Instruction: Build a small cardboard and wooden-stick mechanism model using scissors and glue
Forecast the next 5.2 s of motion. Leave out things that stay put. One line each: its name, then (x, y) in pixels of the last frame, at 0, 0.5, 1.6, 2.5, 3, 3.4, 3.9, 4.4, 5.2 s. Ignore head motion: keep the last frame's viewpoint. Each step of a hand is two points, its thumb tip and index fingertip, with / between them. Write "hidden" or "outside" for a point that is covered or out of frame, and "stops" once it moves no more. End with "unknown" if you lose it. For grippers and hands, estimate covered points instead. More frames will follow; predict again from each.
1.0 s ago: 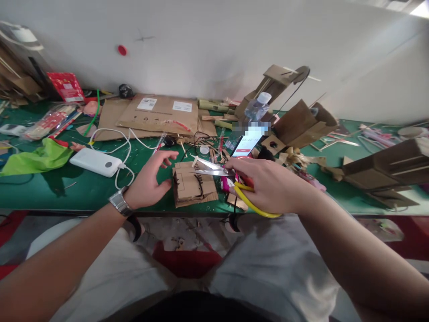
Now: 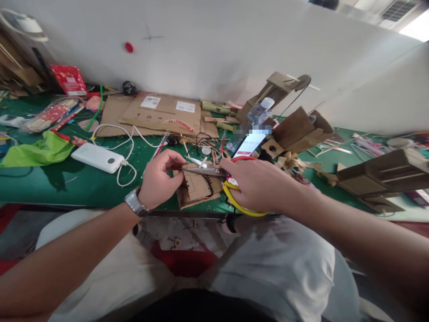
left hand: (184, 173)/(184, 164) (184, 173)/(180, 164) (185, 174)/(181, 160) (192, 174)/(194, 155) (191, 186)/(198, 166) (190, 184)/(199, 169) (191, 188)/(201, 167) stops
right hand: (228, 183)/(224, 174) (226, 185)/(219, 170) (227, 185)/(220, 172) (228, 184)/(219, 163) (235, 187)/(224, 172) (237, 188)/(225, 169) (229, 187)/(221, 168) (230, 185)/(222, 166) (233, 185)/(225, 169)

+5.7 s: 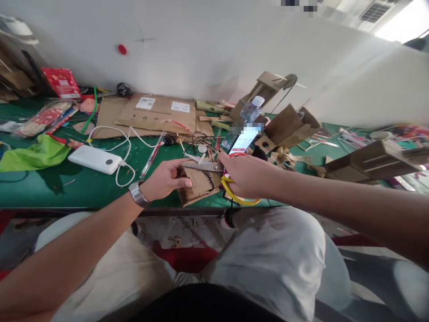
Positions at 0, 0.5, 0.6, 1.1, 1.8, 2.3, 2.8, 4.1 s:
scissors with red and yellow handles: (221, 170) (223, 168) (223, 169) (237, 154) (276, 155) (259, 163) (260, 161) (250, 164)
small cardboard model with wooden stick and black string: (198, 183) (199, 182) (199, 182) (203, 179) (195, 169) (194, 178) (213, 176) (208, 170)
left hand: (193, 185)/(200, 163) (193, 186)/(198, 161) (194, 186)/(200, 161) (191, 180)/(198, 161) (186, 167)/(189, 163) (187, 180)/(183, 157) (210, 192)/(206, 154) (220, 182)/(201, 152)
right hand: (229, 180)/(220, 161) (226, 176)/(216, 161) (227, 177)/(216, 161) (231, 165)/(226, 146) (268, 154)/(257, 149) (251, 161)/(249, 157) (250, 165)/(247, 154) (258, 176)/(243, 157)

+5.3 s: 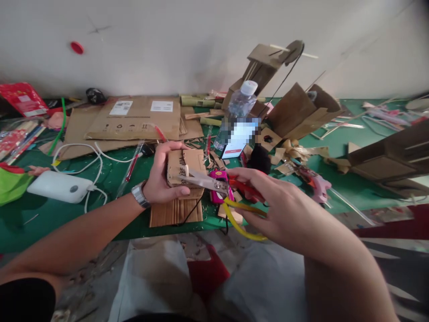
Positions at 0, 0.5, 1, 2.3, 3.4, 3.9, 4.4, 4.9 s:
scissors with red and yellow handles: (226, 190) (227, 190) (222, 190) (226, 188) (216, 191) stops
left hand: (188, 194)/(182, 146) (195, 188)/(188, 157) (197, 187)/(190, 158) (194, 184)/(181, 152) (197, 188)/(183, 155) stops
right hand: (235, 206)/(222, 173) (235, 205)/(221, 181) (232, 205)/(217, 177) (235, 198)/(221, 180) (222, 204)/(212, 181) (225, 205)/(212, 183) (224, 205)/(213, 180) (222, 205)/(216, 179)

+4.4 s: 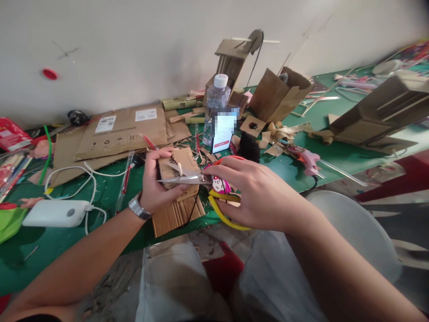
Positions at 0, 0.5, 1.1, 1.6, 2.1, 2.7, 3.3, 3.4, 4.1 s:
scissors with red and yellow handles: (209, 182) (208, 182) (210, 186) (212, 181) (223, 160) (215, 173) (214, 174) (214, 175) (251, 156)
left hand: (190, 187)/(171, 156) (191, 187)/(171, 156) (192, 185)/(172, 157) (191, 186)/(171, 156) (193, 186)/(172, 154) (193, 187)/(173, 154) (192, 187)/(172, 155) (192, 188)/(172, 155) (175, 190)/(163, 150)
right hand: (218, 195)/(203, 173) (217, 196)/(206, 172) (216, 197)/(202, 180) (222, 192)/(205, 171) (228, 176)/(211, 150) (226, 182)/(205, 165) (224, 184)/(205, 167) (224, 185)/(205, 166) (254, 160)/(245, 151)

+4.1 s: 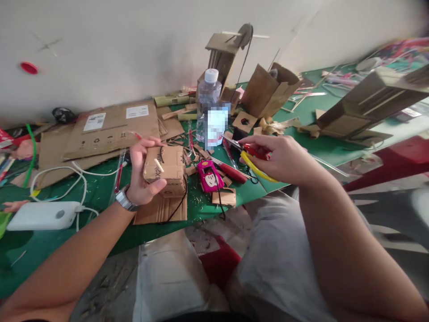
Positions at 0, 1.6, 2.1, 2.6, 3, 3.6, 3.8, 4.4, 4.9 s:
scissors with red and yellow handles: (243, 150) hidden (272, 147) (261, 151) (262, 151) (260, 152) (258, 152) (261, 136) (314, 99)
small cardboard model with wooden stick and black string: (164, 174) (146, 171) (167, 175) (169, 175) (170, 175) (171, 175) (171, 174) (163, 162) (173, 170)
left hand: (168, 186)/(155, 147) (116, 147)/(140, 134) (150, 168)/(161, 150) unknown

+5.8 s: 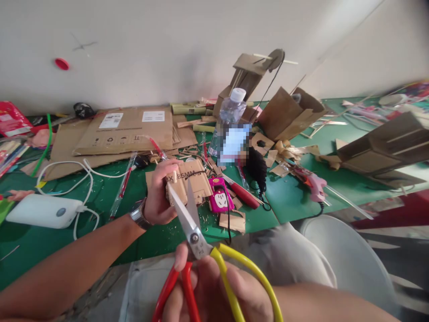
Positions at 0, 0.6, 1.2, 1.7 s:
scissors with red and yellow handles: (200, 249) (187, 249) (190, 238) (194, 233)
small cardboard model with wooden stick and black string: (188, 184) (194, 196) (196, 199) (197, 199)
left hand: (184, 210)/(178, 168) (194, 231)/(178, 171) (194, 236)/(186, 175) (186, 251)/(185, 175)
right hand: (227, 257)/(174, 275) (216, 251)/(154, 289) (213, 245)/(173, 261) (212, 234)/(184, 255)

